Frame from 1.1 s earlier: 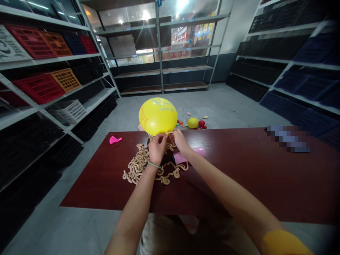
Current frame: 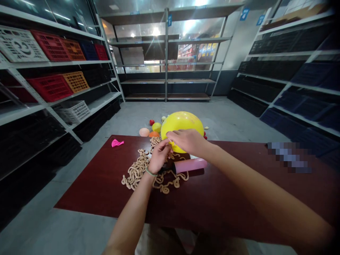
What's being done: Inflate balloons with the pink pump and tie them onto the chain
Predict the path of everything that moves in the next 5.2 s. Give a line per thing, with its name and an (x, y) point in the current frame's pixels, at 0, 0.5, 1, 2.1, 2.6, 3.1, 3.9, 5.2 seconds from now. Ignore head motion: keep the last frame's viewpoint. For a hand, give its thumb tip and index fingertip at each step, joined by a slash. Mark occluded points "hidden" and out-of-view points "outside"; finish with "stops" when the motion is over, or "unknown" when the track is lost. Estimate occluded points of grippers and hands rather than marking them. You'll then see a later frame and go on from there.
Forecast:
yellow printed balloon: (183, 130) (183, 138) (181, 135) stops
left hand: (172, 144)/(174, 142) (172, 143)/(174, 145) (173, 143)/(174, 148) (172, 142)/(174, 149) (174, 143)/(174, 148) (173, 143)/(172, 144) (169, 143)/(168, 143) (171, 145)/(170, 146)
right hand: (173, 141)/(171, 142) (173, 135)/(171, 136) (177, 137)/(172, 137) (176, 141)/(171, 143) (176, 140)/(174, 142) (177, 143)/(177, 146) (171, 143)/(171, 145) (175, 143)/(174, 144)

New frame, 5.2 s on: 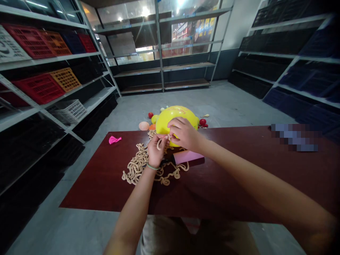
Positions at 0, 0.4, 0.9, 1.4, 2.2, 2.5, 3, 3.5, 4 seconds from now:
yellow printed balloon: (177, 125) (177, 124) (175, 123) (174, 123) (187, 119) (170, 109) (158, 110) hidden hidden
left hand: (167, 137)/(166, 138) (166, 136)/(165, 138) (167, 137)/(167, 139) (168, 138)/(168, 140) (181, 148)/(182, 147) (177, 144)/(178, 136) (162, 135)/(165, 131) (120, 140)/(121, 137) (113, 147)/(115, 143)
right hand: (171, 134)/(170, 136) (176, 136)/(171, 135) (175, 136)/(172, 137) (180, 137)/(175, 138) (195, 137)/(213, 119) (197, 136)/(209, 122) (195, 139)/(193, 132) (150, 138)/(147, 134) (120, 140)/(118, 138)

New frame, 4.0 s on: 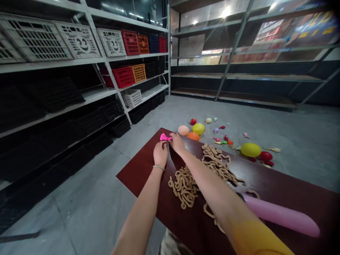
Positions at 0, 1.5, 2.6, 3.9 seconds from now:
pink balloon: (165, 137) (290, 191) (219, 149) (224, 155)
pink hand pump: (271, 212) (271, 212) (277, 215) (279, 203)
left hand: (165, 144)/(168, 141) (271, 176)/(275, 192) (223, 150)/(220, 147) (229, 155)/(225, 150)
right hand: (171, 140)/(169, 137) (293, 196)/(287, 191) (272, 221)/(264, 200) (271, 207)/(272, 187)

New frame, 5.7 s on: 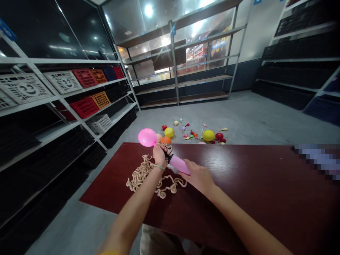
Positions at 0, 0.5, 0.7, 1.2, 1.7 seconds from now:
pink balloon: (148, 137) (128, 135) (144, 132) (133, 136) (115, 138)
left hand: (160, 143)/(160, 146) (143, 138)/(142, 141) (158, 140)/(159, 144) (148, 141)/(150, 145) (134, 140)/(135, 140)
right hand: (181, 172)/(183, 161) (181, 172)/(179, 160) (183, 170)/(182, 158) (183, 171)/(182, 159) (187, 166)/(187, 156)

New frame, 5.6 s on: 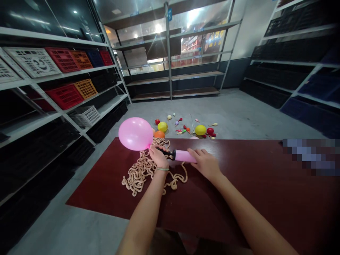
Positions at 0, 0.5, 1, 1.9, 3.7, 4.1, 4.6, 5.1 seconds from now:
pink balloon: (136, 134) (131, 143) (125, 154) (127, 135) hidden (120, 148) (128, 135) (124, 145)
pink hand pump: (183, 156) (182, 156) (183, 157) (181, 156) (183, 156) (190, 153) (182, 155) (184, 156)
right hand: (193, 160)/(189, 150) (188, 162)/(187, 152) (192, 161)/(190, 153) (190, 161)/(188, 152) (192, 160)/(191, 150) (202, 156)/(198, 147) (192, 161)/(189, 151) (193, 160)/(192, 151)

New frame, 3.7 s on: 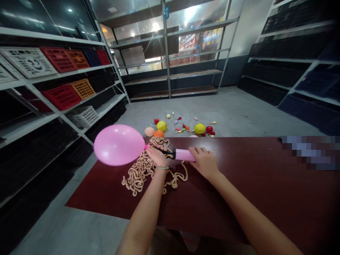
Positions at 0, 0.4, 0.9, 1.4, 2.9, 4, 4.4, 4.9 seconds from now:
pink balloon: hidden (120, 148) (128, 135) (123, 145) hidden (128, 137) (117, 155) (117, 142)
pink hand pump: (183, 154) (190, 152) (182, 154) (184, 155) (182, 154) stops
right hand: (192, 159)/(191, 149) (202, 155)/(198, 145) (192, 159)/(189, 150) (194, 158)/(192, 150) (193, 159)/(190, 149) (191, 160)/(187, 150) (190, 160)/(186, 149) (191, 158)/(186, 146)

